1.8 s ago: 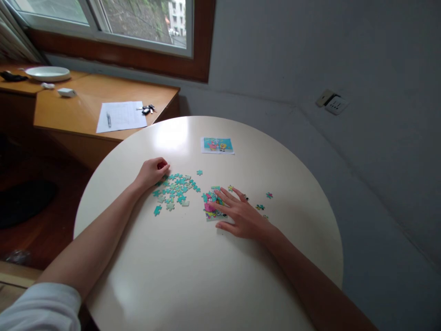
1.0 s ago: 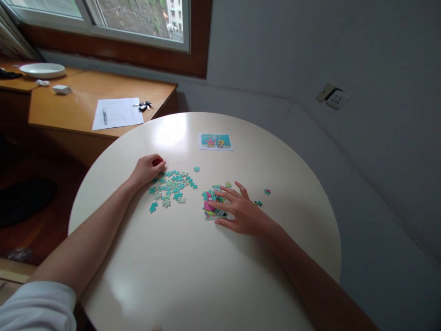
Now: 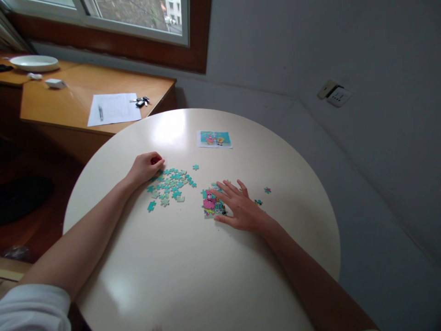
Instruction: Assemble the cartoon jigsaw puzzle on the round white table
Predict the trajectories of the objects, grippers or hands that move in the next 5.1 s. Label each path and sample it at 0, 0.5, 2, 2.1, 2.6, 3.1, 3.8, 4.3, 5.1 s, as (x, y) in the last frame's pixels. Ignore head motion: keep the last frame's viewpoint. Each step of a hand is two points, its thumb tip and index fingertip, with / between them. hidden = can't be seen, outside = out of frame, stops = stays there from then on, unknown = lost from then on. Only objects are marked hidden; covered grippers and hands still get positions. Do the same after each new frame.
right hand: (215, 216)/(209, 192) (215, 217)/(208, 193) (217, 217)/(210, 198) (220, 209)/(212, 192) (249, 178)/(243, 174) (263, 173)/(255, 174) (278, 180)/(273, 166) (269, 181)/(262, 173) (254, 202)/(257, 200)

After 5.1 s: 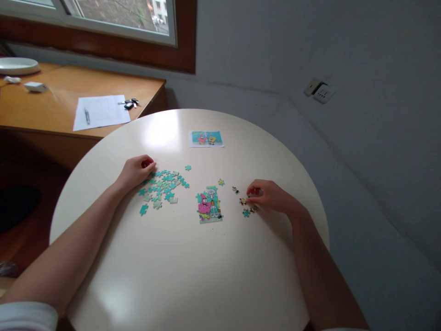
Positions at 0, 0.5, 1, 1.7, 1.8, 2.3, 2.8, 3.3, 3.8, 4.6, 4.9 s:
teal and yellow puzzle piece: (252, 199) (252, 199) (250, 197) (249, 197) (249, 194) (248, 191) (248, 189) (246, 188) (238, 194) (231, 206) (232, 205)
right hand: (246, 199)/(249, 198) (251, 191)/(252, 195) (250, 198)/(250, 198) (251, 197)/(249, 197) (250, 197)/(247, 195) (251, 193)/(247, 194) (248, 186)/(248, 187) (245, 186)/(246, 186) (237, 190)/(236, 191) (230, 202)/(229, 204) (231, 201)/(229, 203)

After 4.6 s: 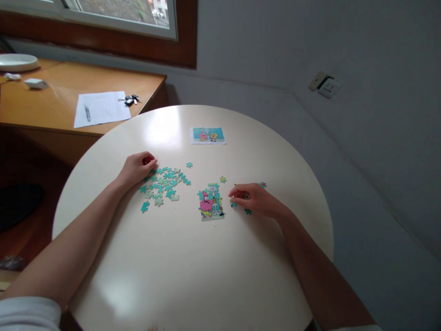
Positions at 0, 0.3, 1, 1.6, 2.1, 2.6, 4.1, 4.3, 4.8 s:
right hand: (232, 200)/(231, 201) (233, 198)/(231, 200) (235, 195)/(233, 198) (235, 198)/(232, 201) (237, 201)/(232, 202) (237, 200)/(233, 202) (252, 197)/(250, 200) (254, 202)/(250, 205) (251, 215)/(246, 211)

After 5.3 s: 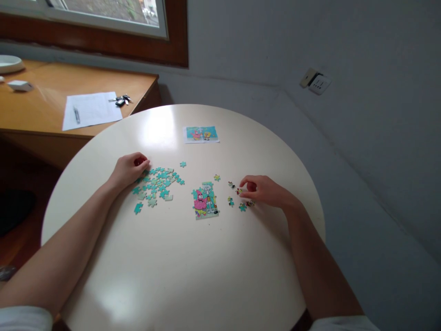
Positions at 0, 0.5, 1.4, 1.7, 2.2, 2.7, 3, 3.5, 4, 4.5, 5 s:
yellow and red puzzle piece: (239, 192) (239, 193) (232, 192) (227, 191) stops
yellow and black puzzle piece: (250, 203) (250, 203) (250, 203) (250, 203) (250, 203) (247, 201) (247, 191) (248, 190) (245, 186) (233, 177) (221, 188)
right hand: (241, 194)/(241, 191) (243, 195)/(242, 193) (234, 192)/(237, 192) (230, 189)/(229, 191) (248, 207)/(248, 202) (248, 201)/(249, 199) (246, 191)/(251, 192) (250, 190)/(250, 191) (248, 188)/(244, 187) (234, 176)/(232, 177) (222, 188)/(219, 191)

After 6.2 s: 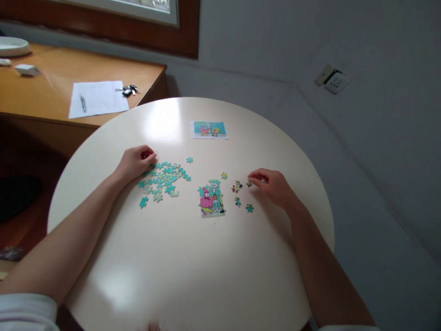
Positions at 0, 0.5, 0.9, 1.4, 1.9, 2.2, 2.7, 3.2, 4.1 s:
left hand: (156, 156)/(156, 158) (154, 156)/(155, 158) (154, 155)/(153, 158) (154, 154)/(153, 157) (155, 152)/(154, 156) (154, 152)/(154, 156) (155, 152)/(154, 156) (155, 151)/(154, 156) (152, 144)/(153, 150)
right hand: (250, 179)/(247, 180) (247, 182)/(245, 181) (252, 174)/(250, 177) (253, 172)/(249, 173) (250, 171)/(246, 171) (250, 170)/(247, 171) (250, 171)/(247, 171) (249, 171)/(246, 171) (249, 168)/(246, 168)

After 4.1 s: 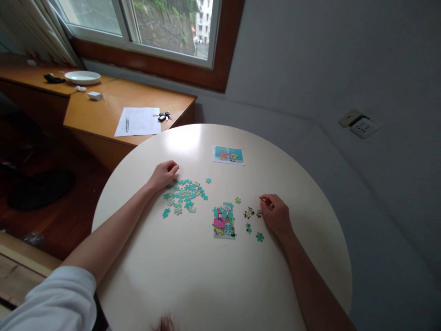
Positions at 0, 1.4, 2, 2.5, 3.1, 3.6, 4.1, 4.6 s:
teal puzzle piece: hidden (182, 184) (184, 184) (198, 194) (221, 195) (220, 200) stops
left hand: (179, 167)/(178, 171) (182, 190)/(182, 186) (183, 186)/(186, 186) (203, 194)/(196, 195) (221, 194)/(216, 194) (219, 197)/(221, 199) (219, 199)/(220, 200) (218, 199)/(219, 203)

